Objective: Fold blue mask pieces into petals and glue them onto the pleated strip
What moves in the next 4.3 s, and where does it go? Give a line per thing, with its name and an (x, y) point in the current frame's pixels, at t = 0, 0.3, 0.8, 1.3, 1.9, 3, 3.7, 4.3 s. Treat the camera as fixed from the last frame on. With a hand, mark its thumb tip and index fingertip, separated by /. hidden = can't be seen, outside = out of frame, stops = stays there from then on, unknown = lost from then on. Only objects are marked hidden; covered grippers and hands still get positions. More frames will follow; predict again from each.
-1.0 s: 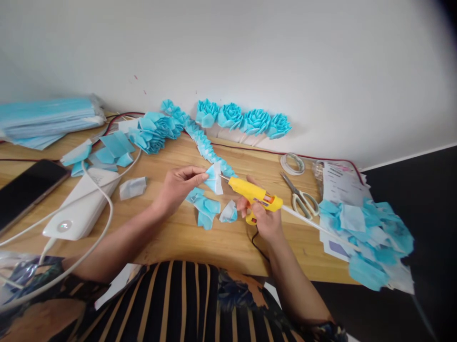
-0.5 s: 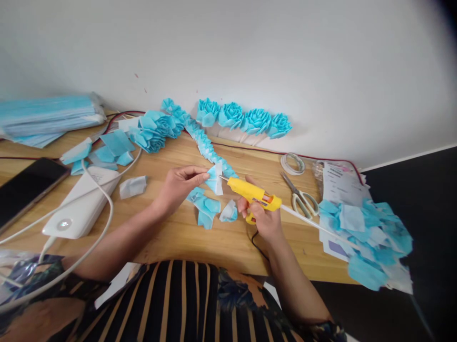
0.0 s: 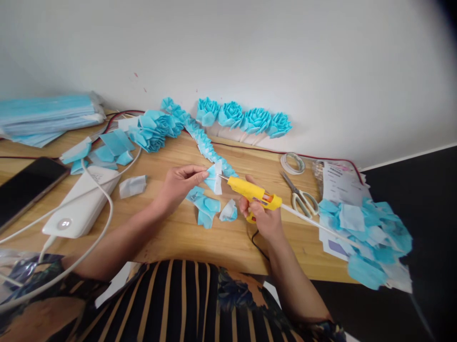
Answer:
yellow hot glue gun: (253, 194) (253, 194) (253, 197) (251, 198) (252, 197) (283, 197) stops
left hand: (210, 174)/(209, 177) (210, 172)/(207, 176) (207, 168)/(204, 173) (209, 169)/(205, 175) (210, 170)/(204, 178) (208, 170)/(204, 174) (213, 176)/(210, 180) (218, 184)/(214, 178)
right hand: (247, 199)/(241, 179) (244, 201)/(241, 177) (245, 205)/(242, 178) (243, 205)/(238, 182) (243, 205)/(239, 181) (287, 205)/(284, 186) (226, 190)/(216, 192) (228, 189)/(222, 186)

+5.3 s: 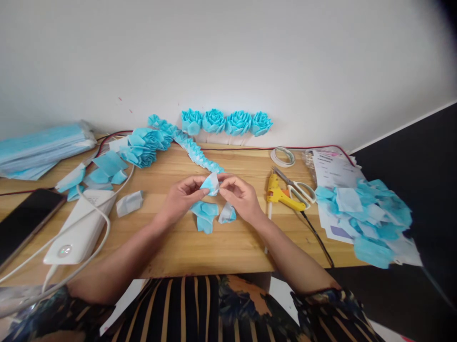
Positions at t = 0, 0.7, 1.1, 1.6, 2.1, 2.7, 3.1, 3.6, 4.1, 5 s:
blue and white mask piece petal: (211, 185) (210, 184) (211, 185) (212, 186) (213, 186) (213, 187) (209, 187) (214, 196) (218, 195) (211, 192)
left hand: (213, 192)/(211, 185) (211, 189)/(209, 184) (213, 192)/(210, 186) (214, 192)/(211, 186) (215, 193)/(212, 186) (218, 196)/(211, 195) (214, 196)/(209, 196) (216, 204)/(205, 207) (220, 199)/(212, 206) (213, 192)/(205, 198)
right hand: (219, 190)/(220, 192) (219, 194)/(211, 198) (215, 197)/(213, 197) (215, 195)/(225, 158) (216, 193)/(220, 162) (214, 194)/(218, 163) (223, 188)/(218, 166) (216, 193)/(214, 191) (220, 189)/(220, 189) (223, 194)/(211, 191)

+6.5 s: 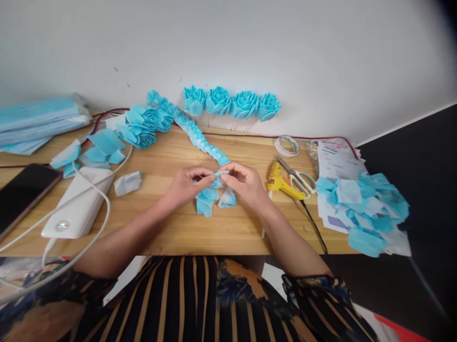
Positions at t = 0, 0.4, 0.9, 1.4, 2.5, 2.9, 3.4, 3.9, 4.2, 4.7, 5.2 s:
right hand: (220, 176)/(218, 176) (222, 175)/(219, 176) (228, 173)/(220, 163) (222, 172)/(220, 173) (226, 175)/(215, 175) (225, 174)/(213, 175) (219, 181)/(216, 160) (220, 178)/(216, 158) (218, 180)/(215, 160) (216, 185)/(212, 162) (220, 179)/(217, 157)

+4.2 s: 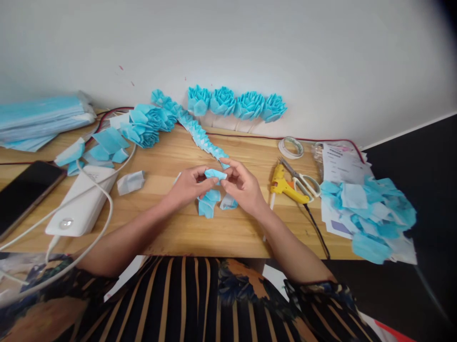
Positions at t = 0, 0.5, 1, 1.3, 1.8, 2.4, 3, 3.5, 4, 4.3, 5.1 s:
blue and white mask piece petal: (216, 175) (217, 178) (220, 171) (223, 178) (222, 173) (229, 178) (262, 156) (243, 179) (235, 187) (239, 202) (231, 210)
left hand: (221, 181)/(214, 183) (221, 182)/(216, 183) (221, 180)/(213, 182) (220, 185)/(214, 188) (223, 184)/(214, 190) (220, 185)/(216, 191) (195, 152)/(196, 170) (239, 186)/(232, 189) (231, 195)/(223, 198) (232, 204)/(227, 209) (225, 207)/(218, 212)
right hand: (221, 181)/(218, 161) (219, 186)/(215, 163) (223, 180)/(220, 158) (223, 183)/(219, 162) (222, 177)/(221, 158) (225, 181)/(223, 154) (260, 153)/(266, 132) (241, 180)/(246, 147) (294, 179)/(294, 158) (276, 195)/(272, 175) (289, 191)/(285, 173)

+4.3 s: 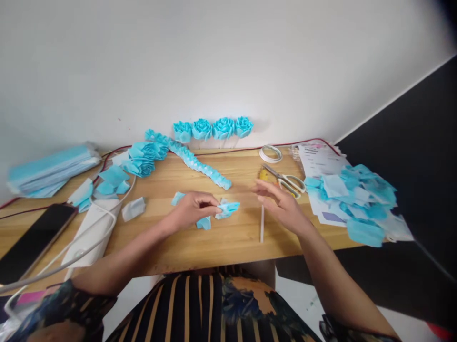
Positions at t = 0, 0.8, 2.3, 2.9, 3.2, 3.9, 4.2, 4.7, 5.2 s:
yellow hot glue gun: (266, 178) (266, 183) (255, 188) (254, 187) (255, 186) (249, 195) (267, 186) (267, 191) (267, 191)
blue and white mask piece petal: (228, 208) (223, 217) (222, 207) (222, 206) (221, 206) (222, 206) (213, 189) (219, 188) (218, 191)
left hand: (222, 210)/(219, 216) (217, 215)/(213, 221) (213, 205)/(214, 209) (211, 205)/(214, 209) (212, 205)/(214, 209) (212, 204)/(212, 209) (207, 191)/(203, 199) (213, 189)/(208, 198) (213, 194)/(212, 200)
right hand: (260, 197)/(254, 181) (274, 192)/(267, 177) (254, 194)/(250, 206) (253, 193)/(253, 205) (254, 191)/(254, 201) (254, 202)/(244, 182) (279, 195)/(268, 177) (228, 192)/(224, 194) (222, 194)/(221, 196)

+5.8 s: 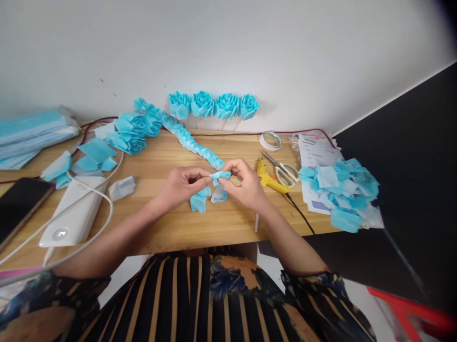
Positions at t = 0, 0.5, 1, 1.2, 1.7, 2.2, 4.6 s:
blue and white mask piece petal: (220, 177) (220, 173) (233, 169) (252, 160) (234, 173) (231, 173) (230, 171)
left hand: (212, 179)/(211, 186) (214, 177)/(209, 182) (219, 168)/(218, 172) (213, 161)/(217, 162) (213, 169)/(216, 173) (222, 172)/(222, 175) (214, 168)/(220, 173)
right hand: (219, 179)/(223, 173) (225, 175)/(223, 154) (236, 169)/(229, 146) (250, 163)/(246, 138) (238, 174)/(228, 147) (234, 175)/(225, 144) (236, 169)/(228, 151)

